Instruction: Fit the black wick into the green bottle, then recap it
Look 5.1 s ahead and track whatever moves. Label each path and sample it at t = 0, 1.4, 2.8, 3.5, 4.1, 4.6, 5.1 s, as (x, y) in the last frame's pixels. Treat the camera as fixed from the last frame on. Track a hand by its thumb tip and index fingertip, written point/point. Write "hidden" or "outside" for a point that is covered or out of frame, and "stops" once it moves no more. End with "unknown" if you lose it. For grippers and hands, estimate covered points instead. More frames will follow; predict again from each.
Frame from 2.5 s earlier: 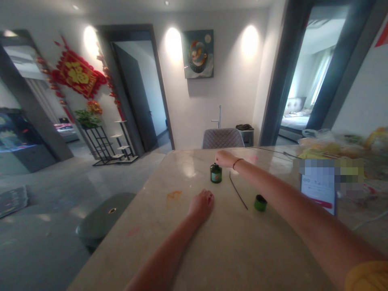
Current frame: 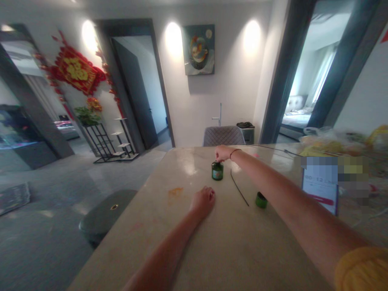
green bottle cap: (261, 200) (261, 200) (261, 200) (261, 200) (261, 200) (248, 191) (229, 162)
short white wick: hidden hidden hidden (240, 173) (243, 184) stops
right hand: (219, 162)/(219, 163) (217, 158)/(216, 161) (217, 162)/(213, 158) (238, 163)/(236, 163) (247, 185)/(250, 184) (243, 194)/(245, 190) (230, 169)/(227, 160)

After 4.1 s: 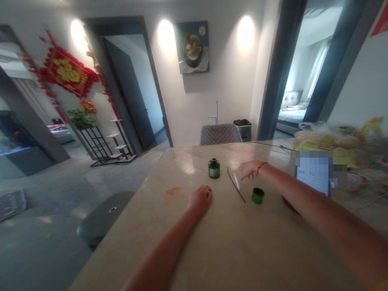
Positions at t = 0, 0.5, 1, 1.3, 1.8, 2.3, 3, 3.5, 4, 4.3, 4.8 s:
green glass bottle: (214, 169) (214, 169) (214, 169) (214, 169) (213, 178) (213, 186) (213, 187) (213, 188) (214, 188) (215, 184) (220, 175)
green bottle cap: (258, 196) (244, 188) (225, 160) (216, 154) (213, 164) (213, 171) (213, 172) (213, 172) (214, 172) (215, 170) (220, 163)
left hand: (210, 192)/(211, 193) (210, 192)/(211, 193) (210, 192)/(211, 194) (210, 192)/(211, 194) (212, 192)/(211, 193) (216, 196)/(208, 191) (217, 196)/(209, 191) (217, 196)/(209, 190) (217, 197)/(209, 191) (217, 196)/(209, 187) (212, 192)/(210, 189)
right hand: (243, 183)/(246, 181) (240, 191)/(242, 187) (226, 167)/(223, 158) (213, 160)/(215, 152) (211, 171)/(210, 163) (215, 177)/(211, 162) (221, 162)/(220, 156) (214, 178)/(214, 158) (211, 181)/(212, 160) (213, 179)/(213, 169) (230, 170)/(232, 172)

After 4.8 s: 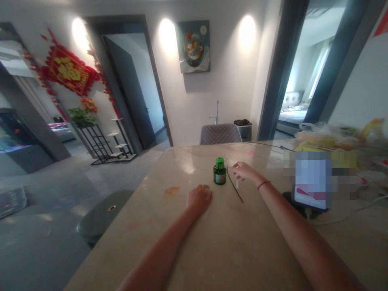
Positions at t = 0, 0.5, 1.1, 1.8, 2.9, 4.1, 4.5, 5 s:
green glass bottle: (219, 175) (219, 175) (219, 175) (219, 175) (220, 183) (212, 186) (206, 182) (206, 180)
green bottle cap: (219, 163) (219, 163) (219, 163) (219, 163) (221, 168) (219, 180) (216, 168) (216, 168)
thin black wick: (234, 186) (232, 176) (234, 176) (239, 185) stops
short white wick: (236, 182) (231, 172) (233, 175) (237, 180) stops
left hand: (211, 192)/(209, 189) (209, 192)/(209, 190) (212, 187)/(205, 193) (197, 179)/(200, 181) (215, 189)/(210, 176) (224, 191)/(216, 177) (219, 184)/(211, 177) (219, 187)/(209, 175)
right hand: (228, 170)/(231, 172) (234, 177)/(231, 177) (232, 186)/(239, 189) (226, 170)/(230, 181) (218, 175)/(217, 166) (212, 171)/(224, 176) (212, 162)/(215, 166) (218, 172)/(210, 164)

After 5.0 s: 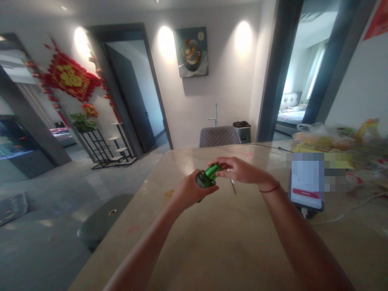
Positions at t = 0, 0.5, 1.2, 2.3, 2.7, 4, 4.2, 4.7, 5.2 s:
green bottle cap: (213, 171) (217, 174) (218, 175) (214, 175) (214, 175) (238, 182) (241, 182) (240, 177) (243, 188)
right hand: (215, 174)/(208, 167) (218, 174)/(215, 169) (218, 174)/(213, 170) (213, 169)/(213, 167) (214, 174)/(213, 160) (242, 186)/(241, 183) (246, 188)/(244, 187) (242, 183)/(240, 174) (234, 177)/(234, 174)

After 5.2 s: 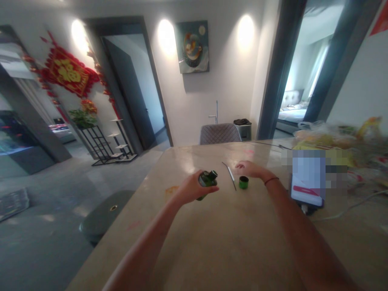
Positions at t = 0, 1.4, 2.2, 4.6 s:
green glass bottle: (207, 181) (216, 192) (215, 196) (209, 178)
left hand: (217, 190)/(209, 179) (221, 198)/(217, 184) (219, 207)/(215, 190) (197, 188)/(198, 188)
right hand: (235, 175)/(235, 171) (219, 184)/(214, 180) (222, 196)/(215, 184) (208, 190)/(208, 176)

